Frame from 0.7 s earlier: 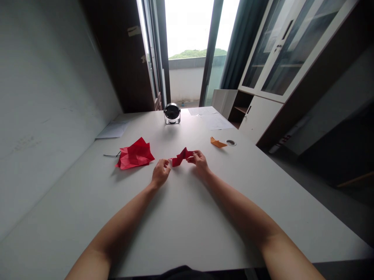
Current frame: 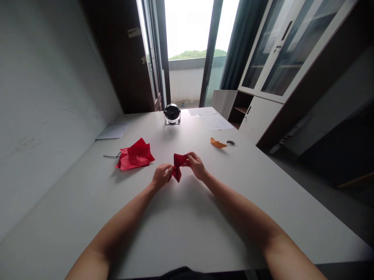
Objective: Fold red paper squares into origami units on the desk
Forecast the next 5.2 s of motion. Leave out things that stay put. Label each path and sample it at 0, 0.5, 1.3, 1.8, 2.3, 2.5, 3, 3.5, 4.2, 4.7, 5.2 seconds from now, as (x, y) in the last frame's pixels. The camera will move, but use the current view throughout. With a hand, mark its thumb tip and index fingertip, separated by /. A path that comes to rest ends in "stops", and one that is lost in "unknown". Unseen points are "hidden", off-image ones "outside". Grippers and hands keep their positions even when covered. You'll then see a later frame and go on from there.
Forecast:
red origami paper: (178, 166) (175, 168) (169, 165) (173, 170) stops
right hand: (188, 156)/(187, 158) (185, 158)/(184, 159) (173, 177)/(172, 175) (174, 173)/(174, 171) (175, 174)/(178, 171) stops

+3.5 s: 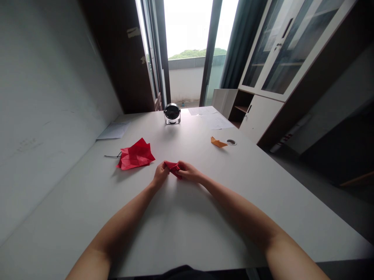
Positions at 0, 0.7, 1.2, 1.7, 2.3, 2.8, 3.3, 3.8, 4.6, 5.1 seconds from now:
red origami paper: (174, 168) (174, 168) (173, 168) (173, 168) (174, 168) (174, 168) (175, 166) (177, 161) (174, 157) (173, 155)
left hand: (172, 165)/(172, 167) (173, 167)/(173, 169) (173, 167)/(173, 170) (173, 167)/(173, 170) (173, 168)/(173, 170) (173, 169)/(174, 170) (172, 166)/(173, 167) (169, 162)/(170, 169) (164, 159)/(167, 167) (158, 158)/(162, 165)
right hand: (176, 172)/(179, 171) (176, 173)/(178, 171) (177, 173)/(179, 171) (176, 173)/(178, 171) (176, 173)/(178, 171) (176, 173)/(177, 171) (177, 168)/(178, 169) (180, 163)/(177, 165) (185, 157)/(185, 167) (189, 154)/(188, 163)

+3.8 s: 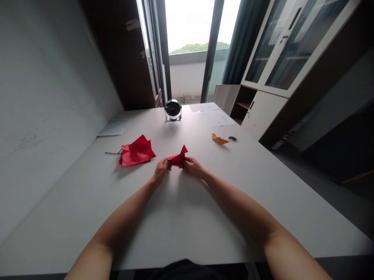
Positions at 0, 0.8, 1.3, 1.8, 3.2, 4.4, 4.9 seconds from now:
red origami paper: (178, 158) (175, 153) (174, 152) (177, 160) (178, 160) (176, 158) (180, 163)
left hand: (170, 159)/(171, 166) (164, 156)/(167, 164) (159, 154)/(163, 162) unknown
right hand: (181, 159)/(178, 162) (186, 154)/(186, 164) (190, 151)/(189, 160) (184, 157)/(182, 157) (188, 153)/(188, 157) (189, 153)/(189, 156) (195, 149)/(192, 150)

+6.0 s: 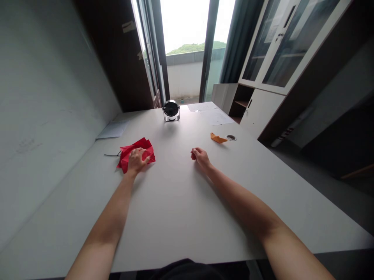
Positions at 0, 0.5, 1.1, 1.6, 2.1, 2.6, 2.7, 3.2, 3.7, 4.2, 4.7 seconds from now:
orange origami paper: (218, 138) (218, 138) (218, 138) (218, 139) (214, 139) (214, 139) (214, 138) (182, 148) (172, 156) (172, 159) (175, 160)
left hand: (148, 157)/(146, 151) (145, 157)/(146, 151) (142, 156)/(143, 153) (142, 157)/(143, 153) (144, 158)/(143, 153) (145, 157)/(143, 151) (145, 157)/(143, 151) (161, 158)/(163, 154) (169, 159)/(169, 159) (170, 161)/(170, 163) (175, 165)/(175, 166)
right hand: (193, 149)/(192, 154) (193, 149)/(192, 154) (201, 144)/(200, 148) (225, 141)/(228, 139) (220, 143)/(219, 142) (210, 139)/(214, 141) (208, 140)/(213, 141) (190, 152)/(188, 152) (178, 160)/(177, 162) stops

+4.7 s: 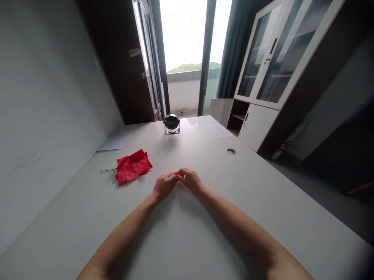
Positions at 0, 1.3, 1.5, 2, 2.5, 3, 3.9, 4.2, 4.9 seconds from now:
left hand: (176, 180)/(176, 181) (171, 175)/(172, 176) (173, 177)/(173, 178) (174, 179)/(176, 180) (176, 181)/(176, 183) (176, 183)/(176, 186) (172, 177)/(169, 175) (174, 176)/(175, 173) (169, 174)/(171, 176)

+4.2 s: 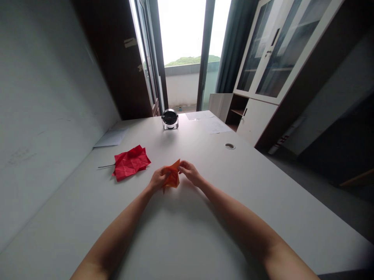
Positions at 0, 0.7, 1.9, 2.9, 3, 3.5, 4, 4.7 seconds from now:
orange origami paper: (172, 175) (170, 175) (173, 166) (175, 164) (175, 164) (172, 162) (154, 161) (134, 159)
left hand: (172, 171)/(173, 169) (167, 169)/(169, 171) (164, 165)/(166, 166) (160, 164)/(162, 165) (161, 165)/(162, 166) (157, 162)/(158, 164) unknown
right hand: (178, 167)/(178, 168) (174, 174)/(174, 174) (192, 157)/(192, 159) (189, 158)/(187, 162) (187, 159)/(185, 163) (195, 155)/(191, 163) (191, 157)/(189, 164) (190, 158)/(188, 165)

